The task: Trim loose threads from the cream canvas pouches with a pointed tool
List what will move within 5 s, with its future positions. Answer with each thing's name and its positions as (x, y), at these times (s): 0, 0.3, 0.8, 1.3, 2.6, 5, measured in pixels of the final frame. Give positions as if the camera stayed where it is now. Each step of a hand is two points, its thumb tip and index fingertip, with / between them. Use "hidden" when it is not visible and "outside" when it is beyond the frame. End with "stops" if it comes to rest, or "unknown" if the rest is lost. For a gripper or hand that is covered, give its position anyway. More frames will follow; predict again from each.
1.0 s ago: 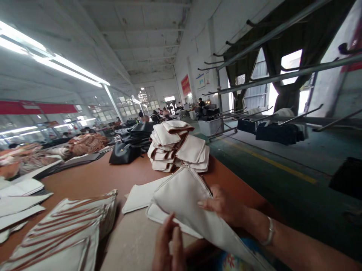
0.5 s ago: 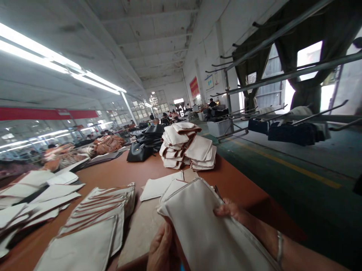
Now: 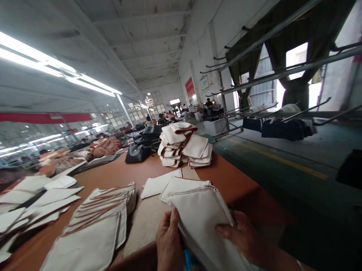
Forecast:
cream canvas pouch with brown lining: (205, 230) (197, 251) (205, 256) (207, 250) (212, 265) outside
pointed tool with red handle: hidden hidden (212, 206) (208, 202) hidden (204, 217)
left hand: (180, 209)/(181, 210) (185, 217)/(186, 213) (202, 235)/(203, 231) (205, 225)/(202, 234) (210, 233)/(204, 249) (198, 239)/(196, 254)
right hand: (217, 228)/(214, 232) outside (204, 235)/(203, 225) (202, 221)/(207, 223) (218, 239)/(215, 242) (194, 245)/(193, 240)

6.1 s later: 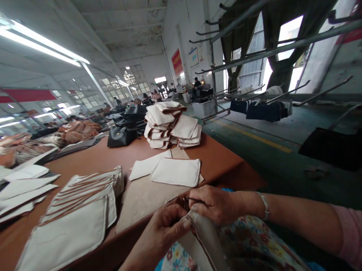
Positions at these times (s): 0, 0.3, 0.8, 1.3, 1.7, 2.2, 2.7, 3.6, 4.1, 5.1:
cream canvas pouch with brown lining: (203, 242) (205, 245) (205, 243) (207, 243) (208, 242) (213, 242) (212, 239) (209, 235) (209, 238) (213, 234)
pointed tool with red handle: (198, 201) (200, 199) (201, 198) (209, 222) (210, 220) (214, 219) (245, 234) (249, 155) (200, 191) (202, 191)
left hand: (192, 220)/(191, 231) (195, 219)/(193, 230) (192, 217)/(192, 229) (196, 212)/(196, 226) (196, 211)/(197, 224) (204, 212)/(202, 224) unknown
right hand: (194, 211)/(199, 213) (191, 219)/(198, 214) (197, 212)/(197, 211) (223, 234)/(233, 241) (221, 226)/(234, 246) (217, 223)/(233, 244) (219, 221)/(230, 241) (234, 136)/(230, 146) (203, 215)/(200, 207) (205, 210)/(206, 208)

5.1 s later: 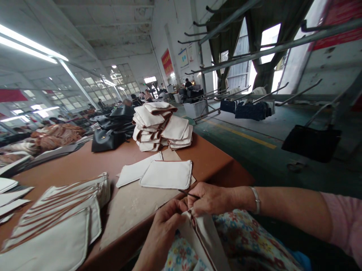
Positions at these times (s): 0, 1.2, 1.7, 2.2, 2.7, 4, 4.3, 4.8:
cream canvas pouch with brown lining: (204, 241) (204, 242) (204, 243) (205, 245) (205, 246) (198, 249) (202, 253) (200, 245)
pointed tool with red handle: (192, 196) (197, 193) (200, 191) (200, 195) (203, 197) hidden hidden (192, 198)
left hand: (188, 217)/(188, 215) (189, 216)/(191, 219) (188, 214)/(190, 220) (187, 218)/(190, 222) (190, 216)/(189, 209) (194, 218)/(185, 239) (196, 225)/(189, 241) (192, 226)/(183, 242)
right hand: (195, 215)/(196, 214) (195, 215)/(194, 217) (194, 213)/(195, 214) (193, 216)/(197, 219) (197, 220)/(197, 221) (203, 221)/(196, 223) (202, 226)/(200, 223) (193, 213)/(203, 220)

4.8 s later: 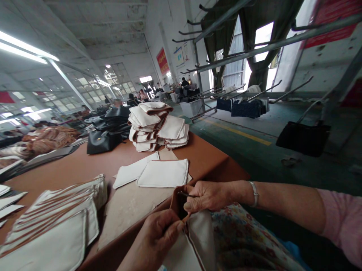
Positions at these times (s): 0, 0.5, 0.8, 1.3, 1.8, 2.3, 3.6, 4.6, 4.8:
cream canvas pouch with brown lining: (193, 239) (193, 239) (195, 246) (201, 247) (204, 253) (208, 259) (205, 261) (201, 239) (197, 240)
pointed tool with red handle: (187, 195) (192, 193) (189, 195) (192, 213) (196, 237) (194, 243) (192, 257) (178, 195) (180, 197)
left hand: (186, 222)/(178, 237) (186, 223)/(179, 238) (190, 223)/(193, 229) (188, 229)/(184, 236) (188, 230)/(184, 236) (191, 233)/(187, 238) (190, 234)/(187, 240) (176, 231)/(175, 236) (179, 229)/(180, 237)
right hand: (186, 209)/(197, 216) (192, 225)/(189, 217) (191, 229)/(187, 218) (193, 219)/(192, 221) (191, 226)/(191, 227) (191, 234)/(190, 231) (186, 231)/(191, 229) (180, 222)/(181, 220) (184, 227)/(185, 223)

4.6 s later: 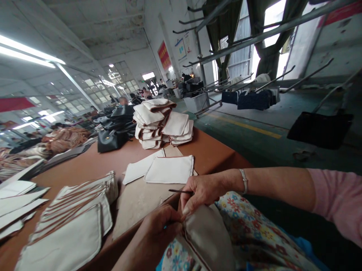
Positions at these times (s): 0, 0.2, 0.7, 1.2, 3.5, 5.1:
cream canvas pouch with brown lining: (206, 237) (203, 238) (202, 231) (201, 232) (177, 124) (177, 124)
cream canvas pouch with brown lining: (170, 169) (170, 169) (170, 169) (170, 169) hidden (192, 216)
pointed tool with red handle: (183, 192) (185, 194) (191, 184) (186, 196) (193, 155) hidden
left hand: (182, 227)/(181, 232) (185, 225)/(186, 233) (181, 218)/(177, 227) (183, 213)/(181, 223) unknown
right hand: (185, 219)/(186, 216) (189, 223)/(191, 220) (192, 207)/(193, 207) (185, 215)/(190, 213) (184, 152)/(183, 153) (194, 217)/(174, 185)

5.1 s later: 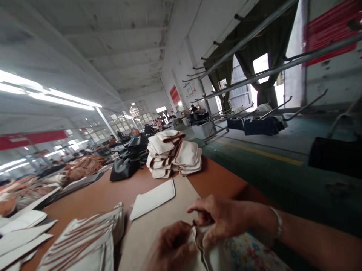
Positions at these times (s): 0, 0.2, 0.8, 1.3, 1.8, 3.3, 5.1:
cream canvas pouch with brown lining: (206, 252) (203, 270) outside outside outside outside outside
pointed tool with red handle: hidden (199, 219) (203, 234) (202, 234) (200, 227) (203, 230) hidden
left hand: (201, 244)/(198, 249) (196, 247)/(195, 259) (199, 258)/(197, 265) (198, 257)/(196, 266) (197, 256)/(197, 263) (202, 259)/outside (207, 261)/outside
right hand: (210, 260)/(188, 220) (204, 255)/(200, 237) (203, 251)/(202, 254) (200, 248)/(202, 253) (204, 260)/(203, 259) (207, 258)/(206, 258) unknown

